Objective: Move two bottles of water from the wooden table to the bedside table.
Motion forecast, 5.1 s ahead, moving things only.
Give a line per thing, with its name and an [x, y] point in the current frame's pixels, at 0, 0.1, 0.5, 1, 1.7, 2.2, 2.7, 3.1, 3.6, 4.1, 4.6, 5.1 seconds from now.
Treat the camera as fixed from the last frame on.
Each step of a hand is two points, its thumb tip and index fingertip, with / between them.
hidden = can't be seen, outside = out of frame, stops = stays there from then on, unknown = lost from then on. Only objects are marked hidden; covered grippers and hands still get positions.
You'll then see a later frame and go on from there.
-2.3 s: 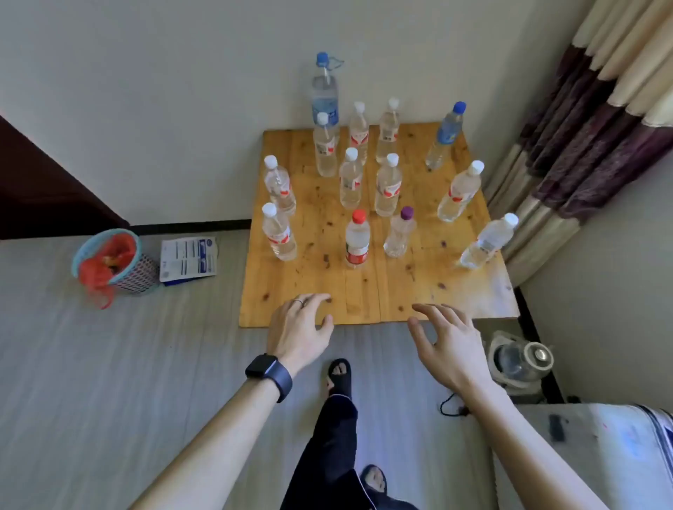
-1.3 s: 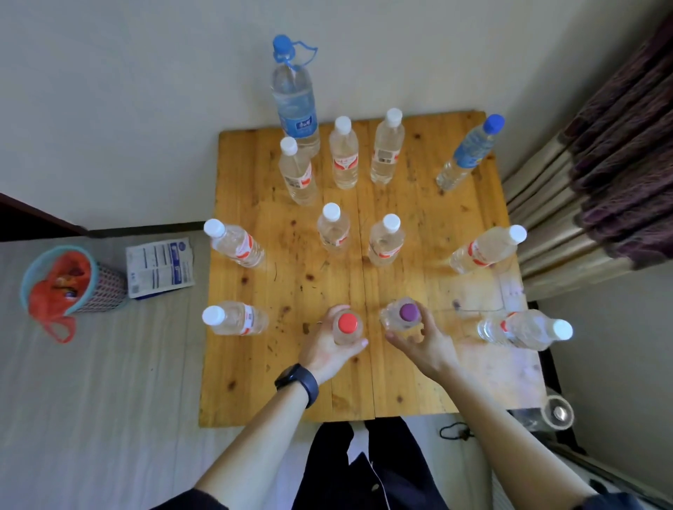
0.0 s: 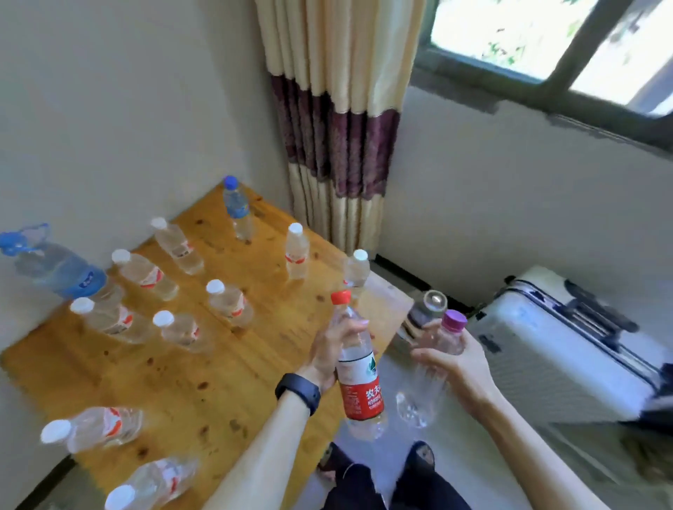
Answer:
red-capped water bottle: [357, 373] [402, 384] outside outside hidden hidden hidden hidden hidden hidden hidden hidden
purple-capped clear bottle: [431, 370] [493, 391] outside hidden hidden hidden hidden hidden hidden hidden hidden hidden
left hand: [371, 328]/[364, 323] [425, 347]/[415, 340] outside/[667, 477] outside unknown
right hand: [411, 358]/[423, 330] [465, 375]/[481, 349] outside unknown

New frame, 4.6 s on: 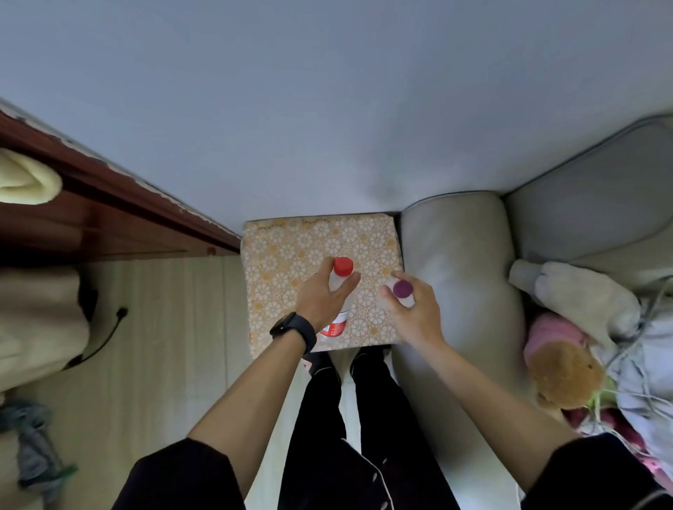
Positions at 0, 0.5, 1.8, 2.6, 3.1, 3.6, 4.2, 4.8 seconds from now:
red-capped water bottle: [338, 298] [350, 281] [365, 217] [358, 212] [356, 213] [362, 215] stops
purple-capped clear bottle: [400, 294] [388, 280] [400, 206] [395, 202] [395, 203] [404, 205] [404, 205] hidden
left hand: [357, 272]/[345, 269] [364, 274]/[352, 260] [363, 215]/[370, 191] [381, 210]/[355, 196] [380, 211]/[352, 196] [348, 192]/[339, 158] [200, 19]/outside outside
right hand: [381, 288]/[387, 278] [372, 283]/[379, 267] [385, 214]/[399, 197] [382, 210]/[392, 200] [383, 219]/[400, 201] [419, 185]/[414, 183] outside outside

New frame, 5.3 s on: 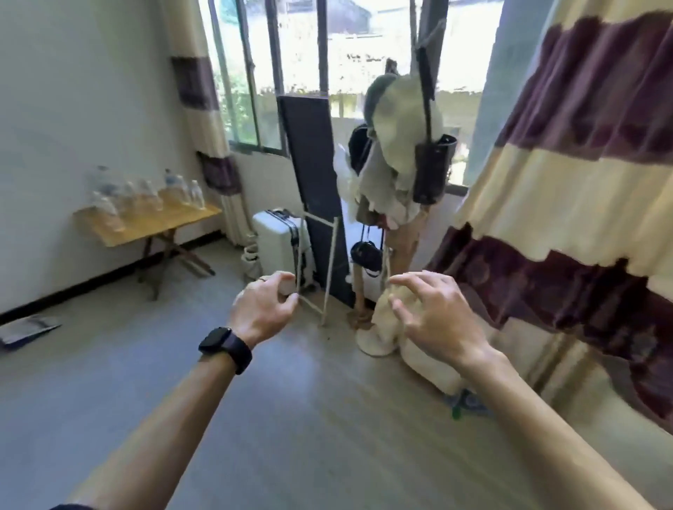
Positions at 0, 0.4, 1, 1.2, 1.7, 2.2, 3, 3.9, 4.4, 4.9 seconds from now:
left hand: [298, 296]/[293, 279] [163, 229]/[160, 219] [155, 173]/[149, 164] [147, 175]/[140, 168] [144, 163]/[139, 158] [158, 165]/[154, 163] [156, 179]/[154, 180] [182, 181]/[183, 177] [176, 180]/[173, 182] [176, 186]/[173, 186]
right hand: [392, 299]/[390, 282] [230, 215]/[230, 204] [215, 158]/[213, 150] [203, 157]/[201, 150] [186, 153]/[184, 148] [189, 153]/[188, 149] [182, 168]/[183, 168] [191, 181]/[195, 183] [189, 182]/[189, 182] [185, 187]/[182, 183]

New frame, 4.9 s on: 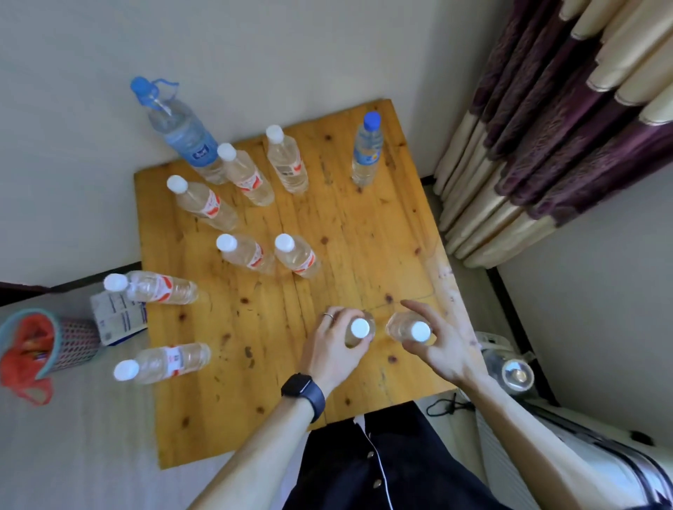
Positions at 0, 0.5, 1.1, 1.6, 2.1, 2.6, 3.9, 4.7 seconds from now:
white-capped water bottle with red label: [359, 329] [364, 325] [365, 344] outside outside hidden hidden hidden
white-capped water bottle with red label: [408, 328] [404, 333] [435, 381] outside hidden hidden hidden hidden
left hand: [371, 335]/[362, 317] [385, 324]/[375, 308] [382, 343]/[373, 335] outside unknown
right hand: [406, 344]/[401, 309] [386, 336]/[398, 310] [420, 384]/[433, 362] outside unknown

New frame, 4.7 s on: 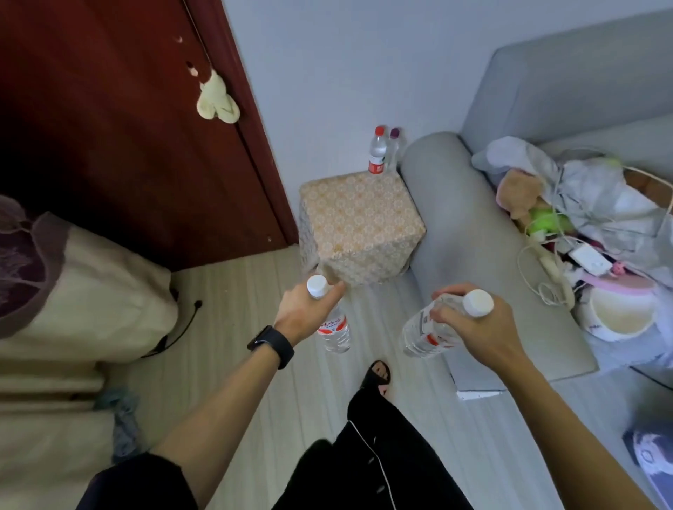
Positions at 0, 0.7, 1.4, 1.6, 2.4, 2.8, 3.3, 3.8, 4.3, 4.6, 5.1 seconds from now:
white-capped water bottle with red label: [329, 317] [349, 174] [369, 170] [373, 177] [374, 192] [382, 164] [383, 161] [384, 160] [383, 156] [385, 146] [385, 146]
white-capped water bottle with red label: [443, 324] [421, 168] [406, 159] [406, 167] [407, 177] [408, 155] [400, 148] [401, 148] [400, 145] stops
left hand: [342, 282]/[330, 299] [358, 154]/[350, 165] [380, 160]/[370, 166] [384, 168]/[374, 172] [386, 189]/[363, 189] [392, 161]/[370, 162] [391, 163]/[372, 156] [391, 160]/[376, 157] [389, 160]/[372, 150] [390, 139]/[378, 135] [354, 45]/[344, 40]
right hand: [435, 312]/[435, 298] [411, 165]/[413, 160] [398, 164]/[398, 159] [398, 171]/[400, 166] [399, 178]/[407, 181] [399, 155]/[406, 159] [393, 148]/[398, 151] [393, 148]/[399, 150] [398, 152]/[403, 149] [404, 135]/[404, 137] [400, 7]/[392, 8]

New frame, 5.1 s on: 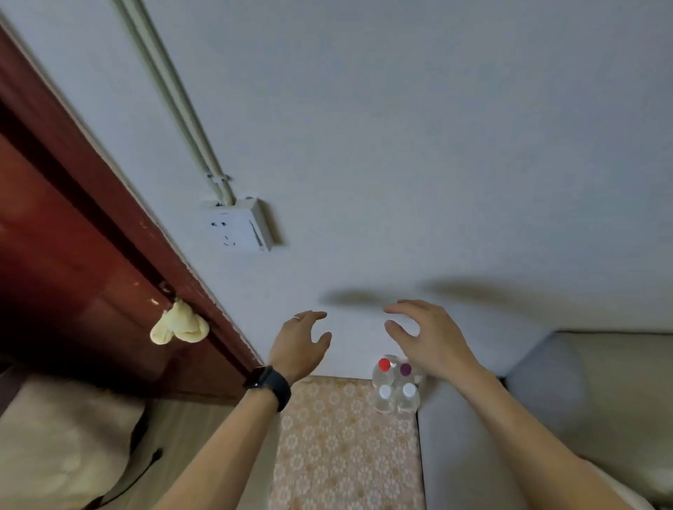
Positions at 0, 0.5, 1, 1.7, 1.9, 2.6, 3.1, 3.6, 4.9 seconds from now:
left hand: [329, 332]/[324, 312] outside unknown
right hand: [388, 322]/[382, 310] outside unknown

